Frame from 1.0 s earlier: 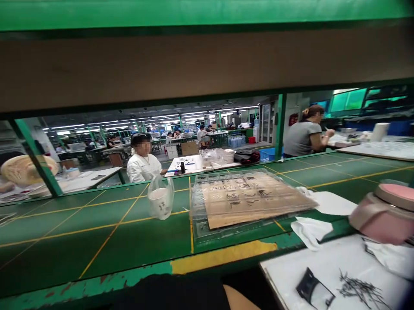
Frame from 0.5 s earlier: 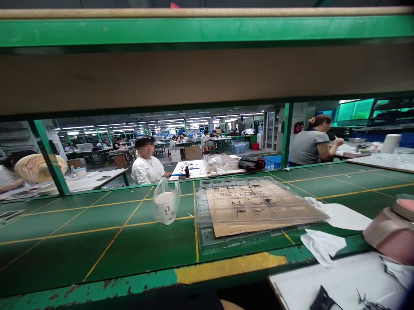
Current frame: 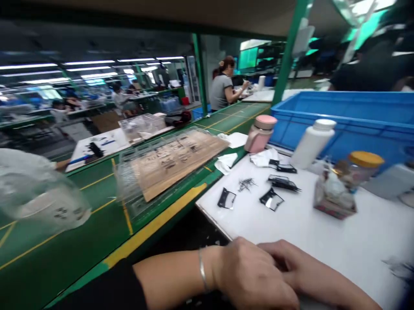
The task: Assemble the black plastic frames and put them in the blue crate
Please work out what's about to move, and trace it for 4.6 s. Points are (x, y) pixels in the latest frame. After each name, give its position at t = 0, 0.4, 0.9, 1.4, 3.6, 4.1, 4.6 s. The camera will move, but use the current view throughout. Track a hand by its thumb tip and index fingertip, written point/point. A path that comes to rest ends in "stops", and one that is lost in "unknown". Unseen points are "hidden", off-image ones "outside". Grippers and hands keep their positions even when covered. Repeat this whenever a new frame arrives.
black plastic window frame: (227, 199) (226, 199) (225, 198) (347, 193) hidden hidden (343, 197)
left hand: (285, 307)/(281, 296) (239, 199)/(236, 198) (229, 188)/(229, 182) (350, 177)/(336, 172) unknown

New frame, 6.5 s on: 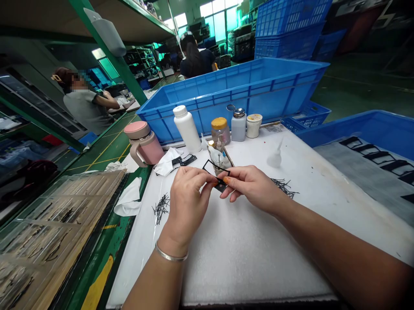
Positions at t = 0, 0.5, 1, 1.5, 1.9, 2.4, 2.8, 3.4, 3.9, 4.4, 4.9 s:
left hand: (214, 180)/(217, 181) (213, 181)/(217, 183) (213, 178)/(213, 173) (214, 175)/(203, 160) (212, 176)/(204, 164) (213, 176)/(204, 165) (215, 176)/(206, 166) (211, 173)/(201, 163) stops
right hand: (220, 179)/(215, 182) (220, 182)/(215, 184) (221, 183)/(216, 184) (220, 184)/(215, 186) (221, 189)/(214, 185) (220, 188)/(214, 187) (220, 186)/(217, 188) (221, 185)/(212, 179) (222, 185)/(213, 180) (223, 184)/(211, 177) (219, 181)/(214, 181)

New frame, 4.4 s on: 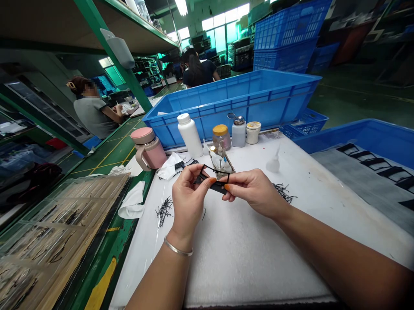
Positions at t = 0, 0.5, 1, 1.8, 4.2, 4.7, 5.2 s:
black plastic window frame: (213, 180) (215, 180) (217, 176) (209, 188) (213, 194) (218, 189) (223, 183)
left hand: (214, 177)/(205, 168) (215, 177)/(206, 168) (199, 171)/(198, 166) (196, 170)/(203, 170) unknown
right hand: (224, 187)/(213, 181) (221, 184)/(216, 184) (223, 185)/(222, 181) (219, 193)/(216, 192) (221, 198)/(217, 195) unknown

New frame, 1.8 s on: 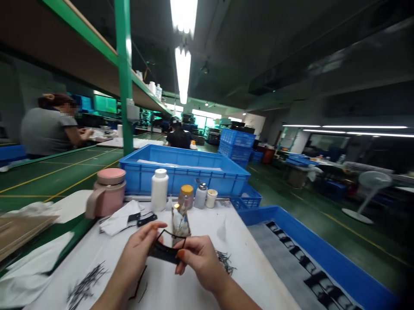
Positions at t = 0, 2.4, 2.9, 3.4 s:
black plastic window frame: (168, 247) (168, 256) (174, 250) (180, 245)

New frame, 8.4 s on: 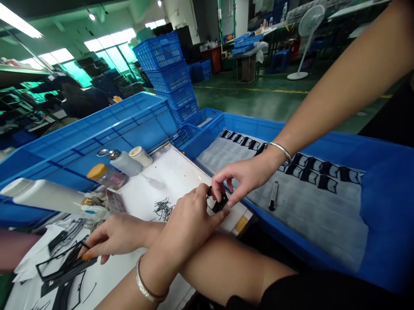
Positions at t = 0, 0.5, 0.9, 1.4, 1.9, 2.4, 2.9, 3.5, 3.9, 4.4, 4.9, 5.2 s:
black plastic window frame: (63, 268) (64, 269) (60, 278) (57, 286) (58, 285) stops
black plastic window frame: (219, 200) (211, 205) (209, 209) (209, 214) (206, 211) (205, 209) (205, 209) (205, 208) (205, 209) (205, 209) stops
left hand: (224, 210)/(211, 199) (212, 217)/(206, 186) (211, 224)/(201, 197) (211, 229)/(200, 202) (209, 227)/(196, 198) (207, 226)/(196, 197) (207, 227)/(196, 197) (207, 226)/(197, 197) (208, 225)/(197, 197) (207, 225)/(198, 196) (206, 222)/(197, 199) (208, 222)/(198, 195)
right hand: (232, 209)/(219, 203) (77, 268)/(76, 268) (76, 282)/(81, 270) (70, 293)/(78, 277) (75, 286)/(80, 276) (77, 276)/(79, 277) (78, 277)/(79, 276) (79, 278)/(80, 277) (80, 277)/(84, 279) (80, 277)/(82, 280) (79, 278)/(86, 279) (80, 277)/(82, 278)

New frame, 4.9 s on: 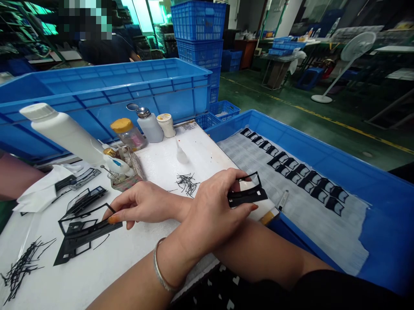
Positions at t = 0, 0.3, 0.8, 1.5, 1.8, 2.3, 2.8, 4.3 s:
black plastic window frame: (89, 226) (90, 225) (131, 263) (122, 263) stops
black plastic window frame: (247, 190) (250, 189) (113, 162) (115, 209) (87, 217) (84, 218) (86, 225) (91, 230)
left hand: (253, 203)/(248, 180) (261, 204)/(248, 176) (125, 195)/(117, 139) (120, 226)/(114, 193) (69, 223)/(112, 191) (65, 228)/(110, 190) (62, 241)/(116, 197) (60, 251)/(127, 201)
right hand: (109, 222)/(114, 225) (110, 221)/(110, 223) (142, 247)/(138, 246) (115, 180)/(117, 183) (109, 194)/(112, 185) (109, 207)/(95, 190) (115, 213)/(88, 198) (112, 216)/(94, 207)

